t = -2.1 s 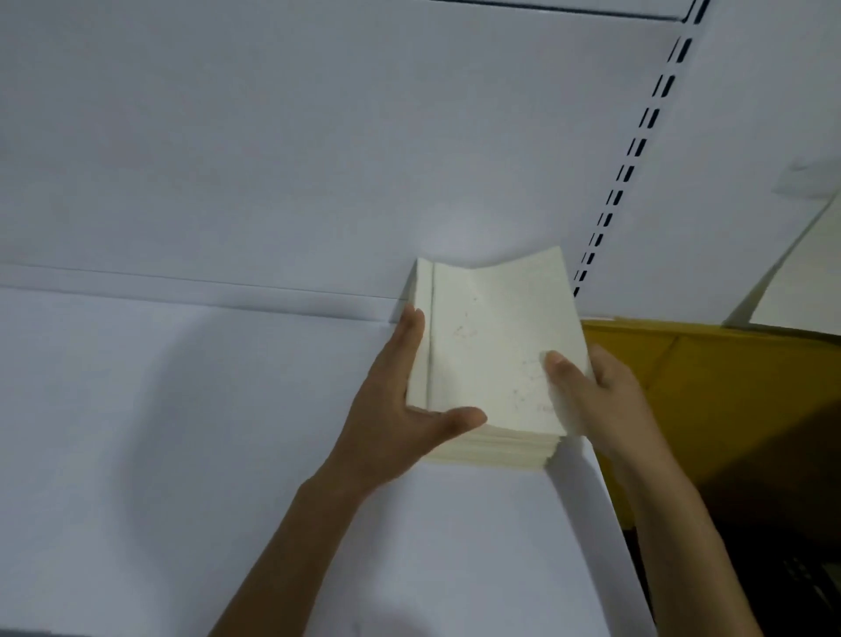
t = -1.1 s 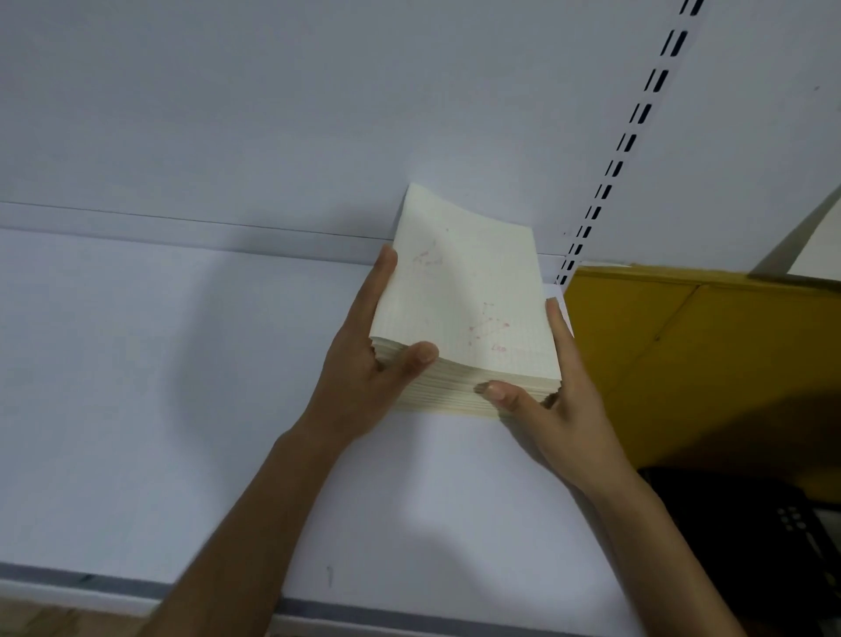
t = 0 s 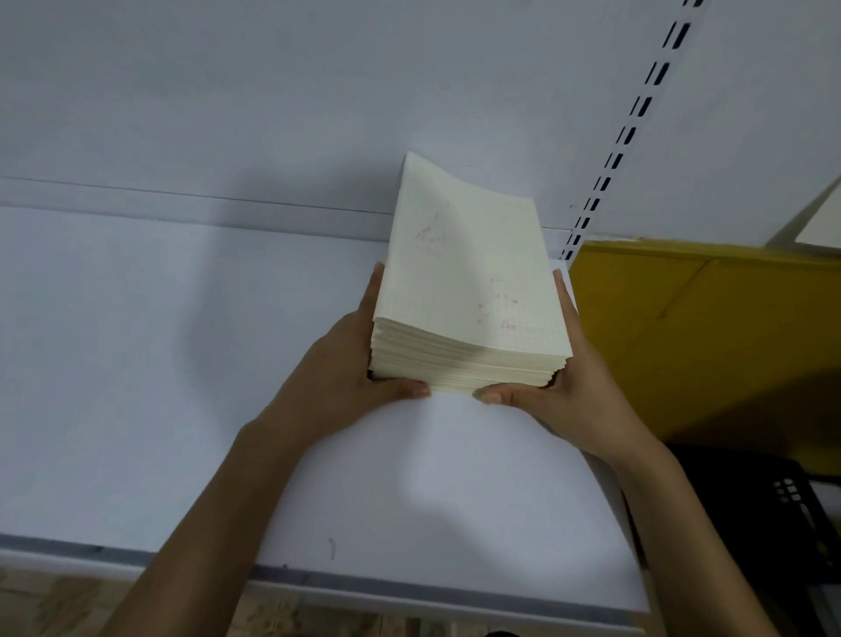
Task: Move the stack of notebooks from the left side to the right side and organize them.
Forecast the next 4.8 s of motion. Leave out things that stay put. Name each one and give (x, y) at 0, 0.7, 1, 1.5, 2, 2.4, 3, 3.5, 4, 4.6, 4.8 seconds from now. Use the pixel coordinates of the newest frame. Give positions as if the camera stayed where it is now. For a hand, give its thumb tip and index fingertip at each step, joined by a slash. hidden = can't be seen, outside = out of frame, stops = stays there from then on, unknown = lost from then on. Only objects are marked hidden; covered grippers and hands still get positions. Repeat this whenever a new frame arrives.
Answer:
cream notebooks with pink constellations: (470, 263) (457, 237) stops
left hand: (425, 391)/(389, 303) (37, 545)/(0, 413) outside outside outside outside outside outside outside outside outside
right hand: (478, 398)/(526, 279) outside/(130, 352) outside outside outside outside outside outside outside outside outside

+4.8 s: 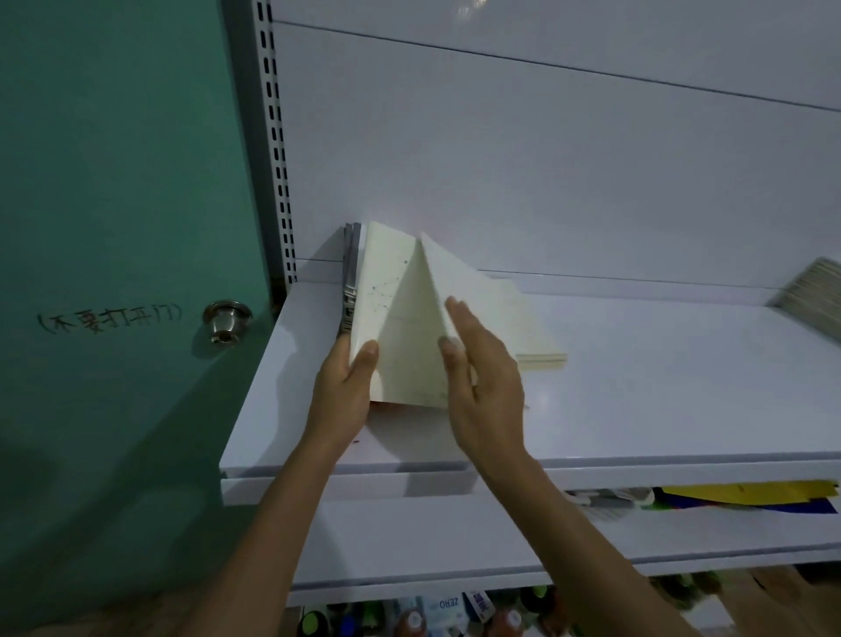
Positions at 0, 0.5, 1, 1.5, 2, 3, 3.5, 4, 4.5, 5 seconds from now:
cream notebook with green Cancer constellation: (397, 315) (387, 284) (404, 282) (727, 339) outside outside outside outside hidden hidden
cream notebook with pink constellations: (470, 313) (448, 322) (440, 320) outside outside outside outside outside outside outside
left hand: (371, 339)/(379, 331) (409, 362)/(381, 338) (406, 362)/(386, 334) (765, 518)/(757, 459) outside outside outside outside outside outside
right hand: (448, 335)/(451, 293) (418, 377)/(405, 357) (429, 375)/(420, 355) outside outside outside outside outside outside outside

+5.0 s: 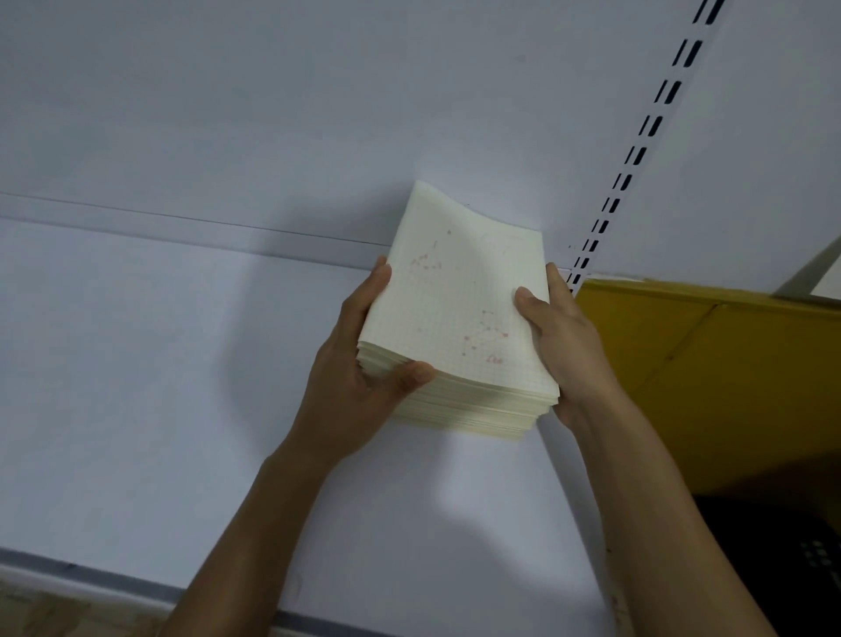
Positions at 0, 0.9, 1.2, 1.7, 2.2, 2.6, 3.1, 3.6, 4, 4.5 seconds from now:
cream notebook with pink constellations: (464, 292) (468, 288) (450, 272) stops
left hand: (438, 363)/(386, 263) (426, 359)/(369, 274) (262, 426)/(193, 320) outside outside outside outside outside outside outside
right hand: (514, 290)/(544, 258) (551, 262)/(564, 244) (363, 315)/(407, 256) outside outside outside outside outside outside outside

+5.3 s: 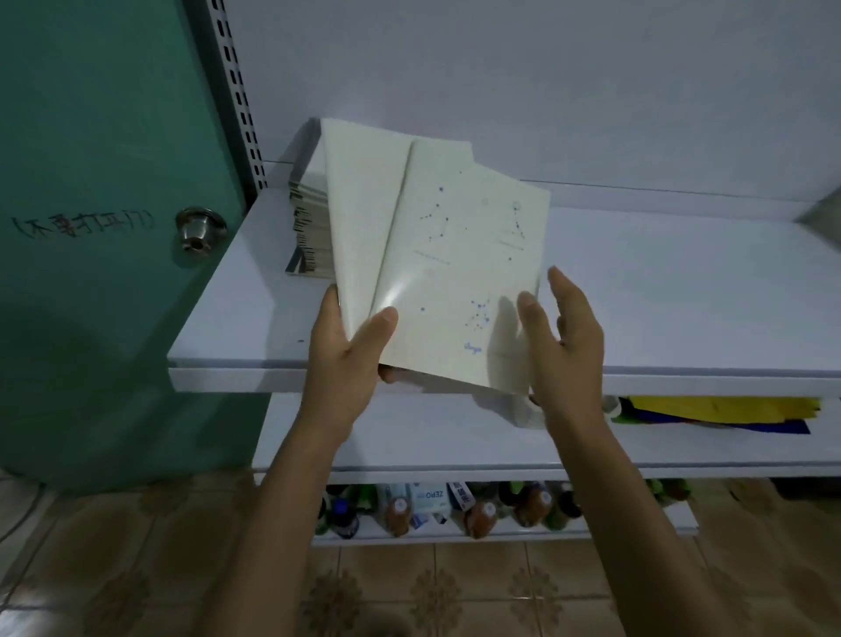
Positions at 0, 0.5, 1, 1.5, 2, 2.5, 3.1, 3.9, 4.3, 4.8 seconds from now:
cream notebook with faint constellations: (368, 223) (840, 340) outside outside outside outside outside hidden hidden hidden
cream notebook with blue Virgo constellation: (463, 265) outside outside outside outside outside outside outside outside outside
left hand: (390, 306)/(378, 280) outside outside outside outside outside outside outside outside outside
right hand: (529, 294)/(544, 267) outside outside outside outside outside outside outside outside outside

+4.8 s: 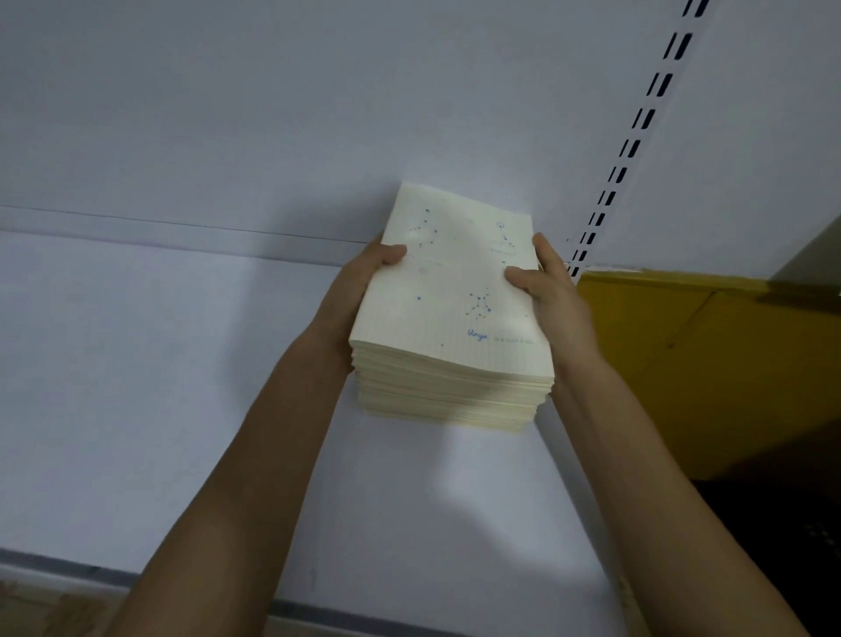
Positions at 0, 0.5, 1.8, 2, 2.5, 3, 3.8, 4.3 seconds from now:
left hand: (405, 252)/(421, 256) (416, 212)/(415, 231) outside outside outside outside outside outside
right hand: (509, 275)/(535, 237) (516, 242)/(543, 217) outside outside outside outside outside outside

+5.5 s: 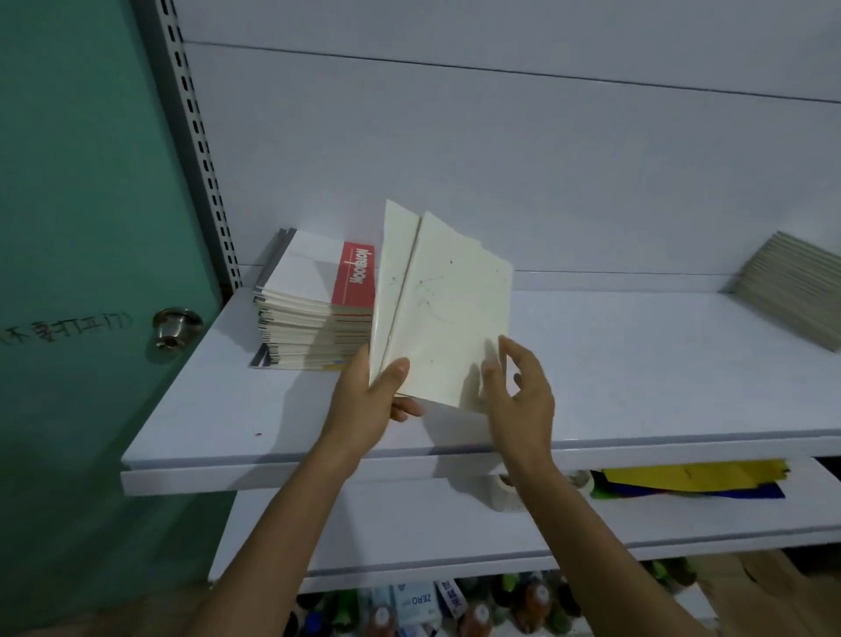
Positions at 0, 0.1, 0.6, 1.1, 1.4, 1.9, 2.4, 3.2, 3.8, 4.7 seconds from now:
cream notebook with green Cancer constellation: (397, 276) (446, 250) outside outside outside outside (796, 268) hidden hidden hidden
cream notebook with green Cancer constellation: (451, 315) (512, 303) outside outside outside outside outside outside outside outside
left hand: (404, 356)/(402, 339) (461, 348)/(458, 329) outside outside outside outside outside outside/(800, 237) (832, 253)/(814, 256) outside
right hand: (484, 356)/(498, 333) (554, 343)/(565, 326) outside outside outside outside outside outside outside outside

